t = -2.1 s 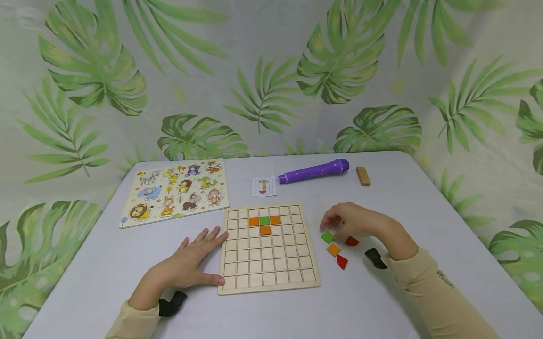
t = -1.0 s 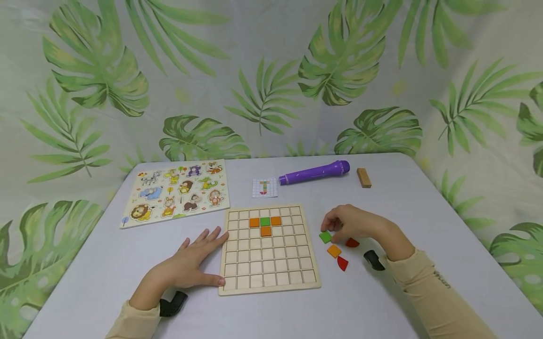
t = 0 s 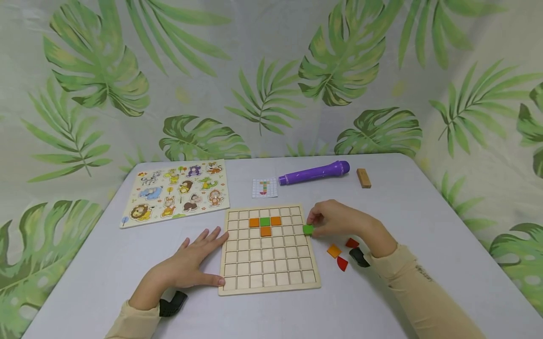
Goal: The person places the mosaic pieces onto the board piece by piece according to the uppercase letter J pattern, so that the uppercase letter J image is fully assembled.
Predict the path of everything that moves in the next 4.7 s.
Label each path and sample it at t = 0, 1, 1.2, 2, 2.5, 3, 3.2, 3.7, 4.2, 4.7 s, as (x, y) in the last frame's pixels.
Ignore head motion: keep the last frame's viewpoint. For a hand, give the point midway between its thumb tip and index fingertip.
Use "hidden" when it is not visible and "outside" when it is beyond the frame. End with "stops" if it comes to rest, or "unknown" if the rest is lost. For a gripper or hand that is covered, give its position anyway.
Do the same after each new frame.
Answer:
green square tile: (308, 230) (278, 234) (273, 238) (267, 242) stops
right hand: (315, 230) (285, 236) (280, 239) (273, 242) (272, 242) (276, 241) (286, 240) (312, 242) (332, 245) (337, 248)

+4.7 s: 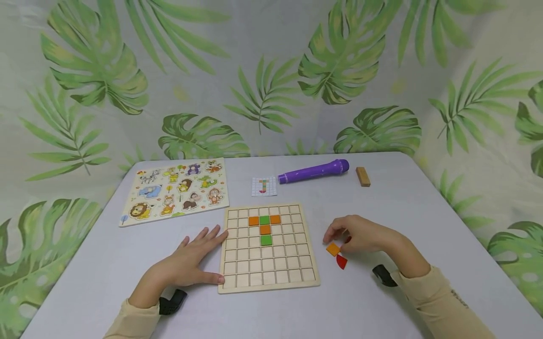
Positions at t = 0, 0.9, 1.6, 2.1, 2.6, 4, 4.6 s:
orange square tile: (333, 250) (331, 249) (329, 246) (325, 238) (310, 231) (269, 248) (267, 252)
right hand: (337, 246) (333, 248) (333, 247) (330, 239) (314, 232) (273, 249) (271, 252)

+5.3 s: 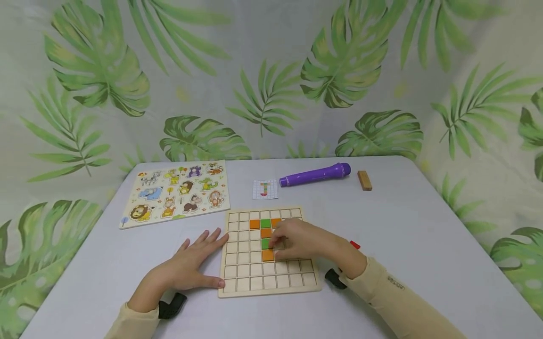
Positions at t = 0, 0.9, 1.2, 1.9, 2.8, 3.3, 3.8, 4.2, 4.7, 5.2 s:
red quarter-circle tile: (343, 267) (343, 267) (342, 265) (340, 262) (340, 260) (333, 255) (320, 250) (310, 249) (293, 250) (277, 256)
right hand: (276, 252) (332, 253) (341, 262) (344, 265) (340, 264) (334, 257) (322, 252) (311, 251) (295, 253) (279, 259)

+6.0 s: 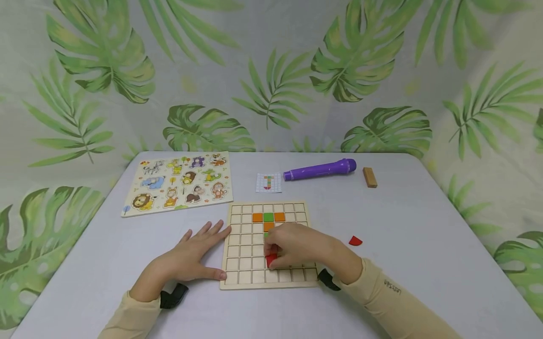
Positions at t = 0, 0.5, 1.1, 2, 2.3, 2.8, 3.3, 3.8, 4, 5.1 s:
red quarter-circle tile: (356, 241) (356, 241) (356, 241) hidden hidden (355, 241) (352, 239) (352, 238) (351, 237) (300, 234)
right hand: (273, 263) (273, 263) (273, 262) (307, 245) (331, 239) (355, 243) (354, 243) (354, 240) (353, 239) (303, 238)

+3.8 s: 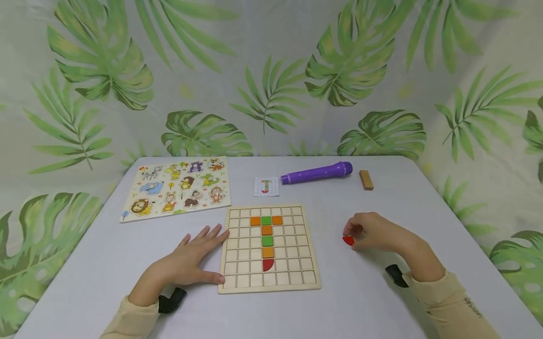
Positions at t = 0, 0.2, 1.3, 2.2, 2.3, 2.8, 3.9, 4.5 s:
red quarter-circle tile: (349, 240) (348, 239) (297, 237) (261, 257) (258, 259) (257, 265) stops
right hand: (351, 243) (350, 241) (300, 240) (265, 259) (263, 261) (261, 268) stops

